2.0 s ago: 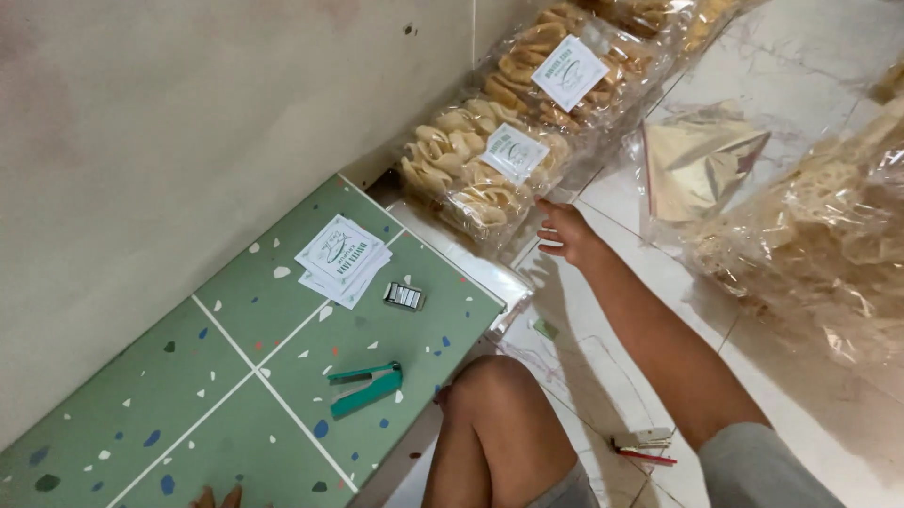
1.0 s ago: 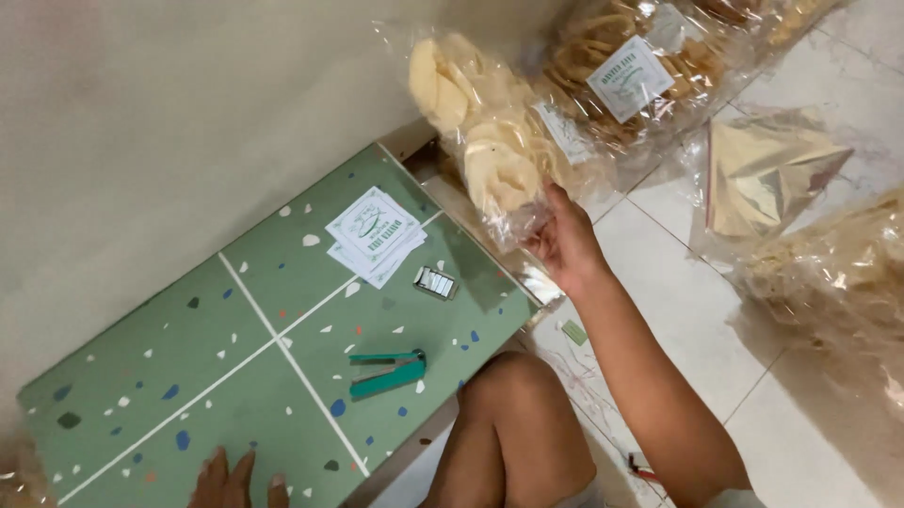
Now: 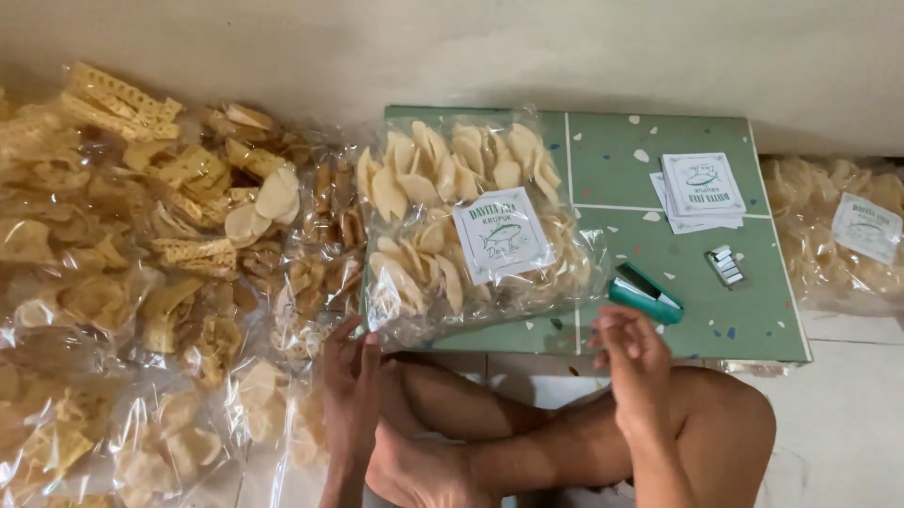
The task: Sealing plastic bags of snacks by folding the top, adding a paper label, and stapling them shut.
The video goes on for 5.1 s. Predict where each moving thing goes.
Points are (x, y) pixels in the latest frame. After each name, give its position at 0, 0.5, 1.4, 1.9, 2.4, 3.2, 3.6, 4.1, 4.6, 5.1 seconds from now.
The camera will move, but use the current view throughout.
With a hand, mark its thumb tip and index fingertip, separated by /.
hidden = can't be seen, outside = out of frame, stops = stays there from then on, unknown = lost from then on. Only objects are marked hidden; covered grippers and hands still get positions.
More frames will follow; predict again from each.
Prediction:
labeled bag of pale oval crackers: (473, 226) (488, 223) (527, 245) (544, 270) (558, 263) (586, 284) (592, 309) (541, 295) (547, 252) (541, 240)
left hand: (373, 343)/(361, 320) (394, 294)/(382, 284) (391, 296)/(372, 306) (392, 300)/(376, 314) (372, 337)/(357, 311) (340, 320)/(386, 337) (315, 399)/(396, 326) (341, 299)/(386, 327) (327, 286)/(388, 278) (348, 200)/(386, 216)
right hand: (602, 327)/(604, 313) (624, 247)/(619, 242) (761, 308)/(767, 300) (777, 303)/(778, 313) (894, 357)/(879, 337) outside outside (780, 279)/(745, 296) (865, 290)/(829, 289) (790, 199)/(745, 211)

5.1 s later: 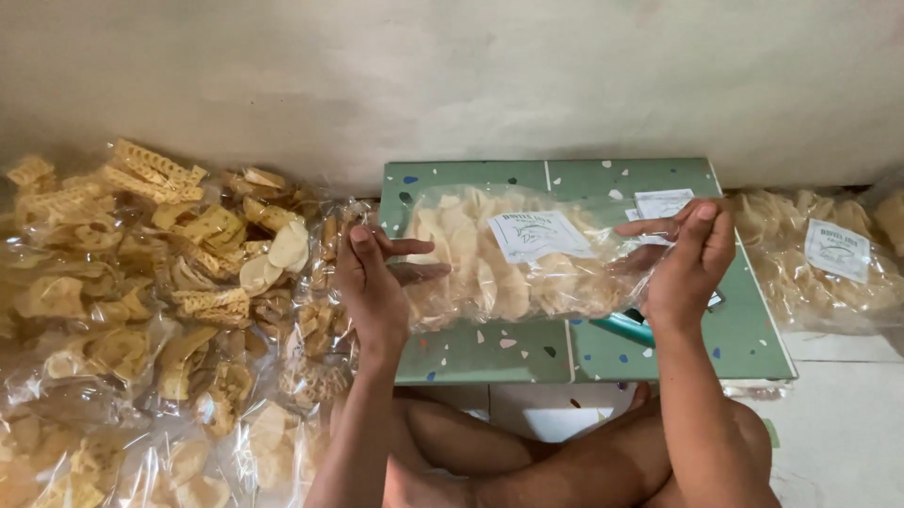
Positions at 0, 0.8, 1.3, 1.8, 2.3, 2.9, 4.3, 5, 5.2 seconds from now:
labeled bag of pale oval crackers: (518, 257) (499, 262) (504, 262) (505, 262) (497, 253) (504, 249) (499, 237) (508, 238) (505, 243)
left hand: (351, 231)/(384, 244) (374, 273)/(402, 291) (376, 269)/(402, 279) (381, 271)/(386, 273) (377, 264)/(379, 270) (389, 262)/(388, 266) (497, 271)/(483, 231) (492, 284)/(454, 232) (428, 280)/(392, 248)
right hand: (714, 206)/(685, 220) (627, 260)/(608, 271) (626, 267)/(603, 280) (641, 270)/(621, 283) (625, 249)/(606, 265) (619, 269)/(599, 285) (513, 275)/(523, 236) (519, 283)/(535, 229) (594, 286)/(614, 245)

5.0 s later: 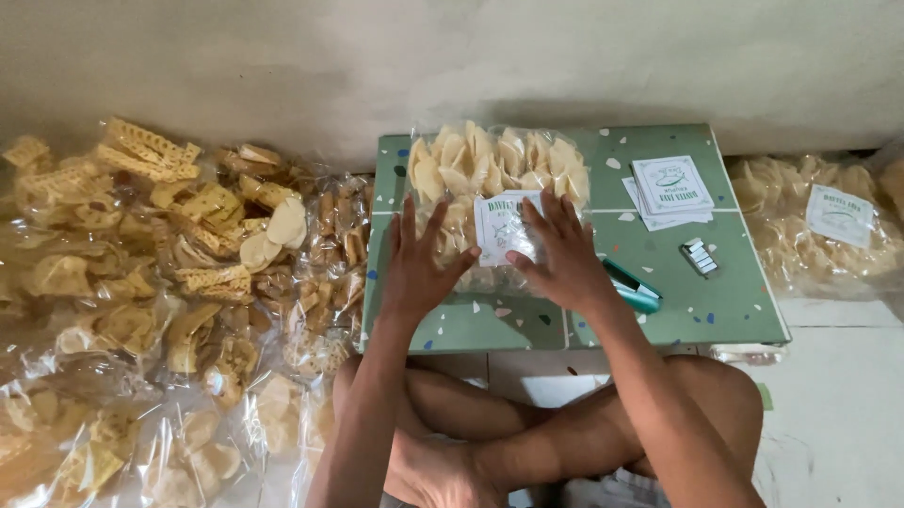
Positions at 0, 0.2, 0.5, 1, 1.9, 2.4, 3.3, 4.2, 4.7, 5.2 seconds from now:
labeled bag of pale oval crackers: (497, 209) (494, 214) (496, 220) (478, 241) (476, 227) (484, 223) (489, 226) (485, 227) (486, 223) (496, 222)
teal stapler: (630, 286) (630, 286) (630, 286) (630, 286) (630, 286) (630, 286) (630, 286) (651, 383) (653, 372) (646, 368)
left hand: (483, 254)/(444, 206) (419, 253)/(383, 223) (404, 284)/(380, 267) (329, 261)/(331, 269) (561, 341)/(581, 298) (571, 359)/(592, 339) (576, 370)/(581, 368) (576, 364)/(565, 370) (572, 378)/(575, 360) (599, 376)/(599, 355)
right hand: (510, 253)/(525, 200) (583, 252)/(602, 210) (572, 305)/(603, 263) (604, 310)/(615, 313) (655, 350)/(650, 327) (589, 360)/(596, 357) (596, 370)/(601, 377) (622, 404)/(638, 354) (623, 389)/(621, 354) (620, 349)/(619, 354)

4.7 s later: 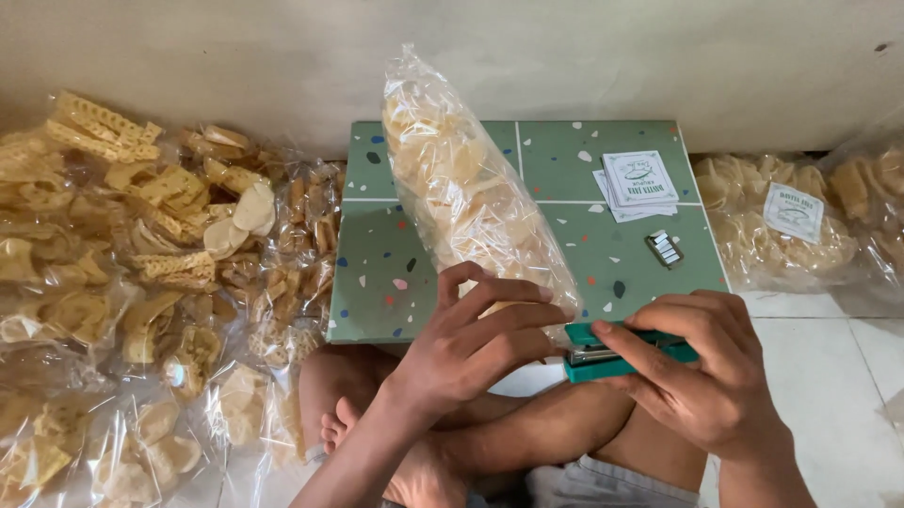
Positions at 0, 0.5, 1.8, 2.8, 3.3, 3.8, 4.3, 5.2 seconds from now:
labeled bag of pale oval crackers: (473, 198) (482, 197) (504, 267) (485, 213) (529, 182) (543, 159) (524, 161) (501, 159)
teal stapler: (629, 351) (622, 348) hidden (598, 259) stops
left hand: (552, 355)/(557, 337) (578, 354)/(580, 333) (387, 323)/(275, 260) (526, 361)/(526, 329) (586, 343)/(607, 314) (602, 311)/(610, 277) (544, 316)/(551, 294) (519, 314)/(528, 292)
right hand: (599, 368)/(600, 334) (598, 329)/(597, 334) (600, 310)/(619, 257) (566, 356)/(579, 314) (601, 356)/(592, 330) (592, 320)/(604, 298) (553, 314)/(562, 306) (624, 259)/(641, 232)

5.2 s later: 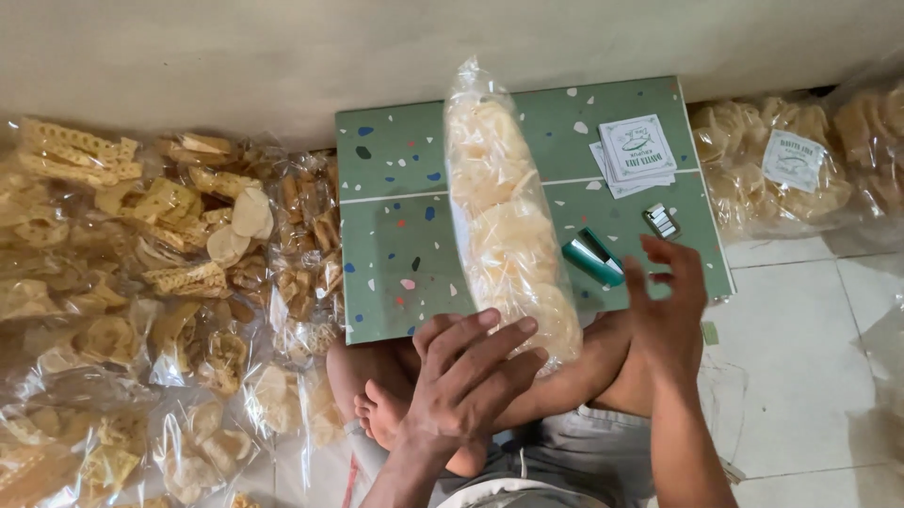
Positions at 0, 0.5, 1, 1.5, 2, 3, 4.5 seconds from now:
labeled bag of pale oval crackers: (506, 223) (505, 224) (516, 215) (522, 209) (525, 211) (515, 241) (584, 261)
teal stapler: (593, 257) (612, 276) (633, 358) (614, 354) (605, 354) hidden hidden
left hand: (534, 373)/(541, 354) (554, 348)/(561, 349) (575, 347)/(585, 340) (578, 360)/(582, 341) (585, 352)/(605, 338) (518, 383)/(561, 334) unknown
right hand: (627, 267)/(642, 240) (621, 276)/(614, 254) (600, 385)/(625, 323) (605, 372)/(608, 328) (605, 350)/(612, 343) (578, 277)/(569, 261) (666, 370)/(655, 350)

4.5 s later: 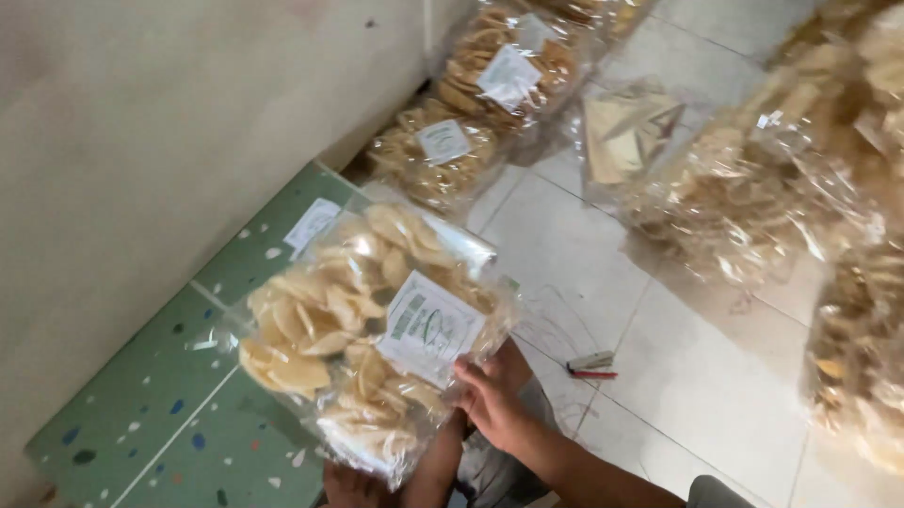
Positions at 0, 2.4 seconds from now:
labeled bag of pale oval crackers: (370, 332) (611, 299)
right hand: (465, 366)/(461, 350) (461, 186)/(481, 206)

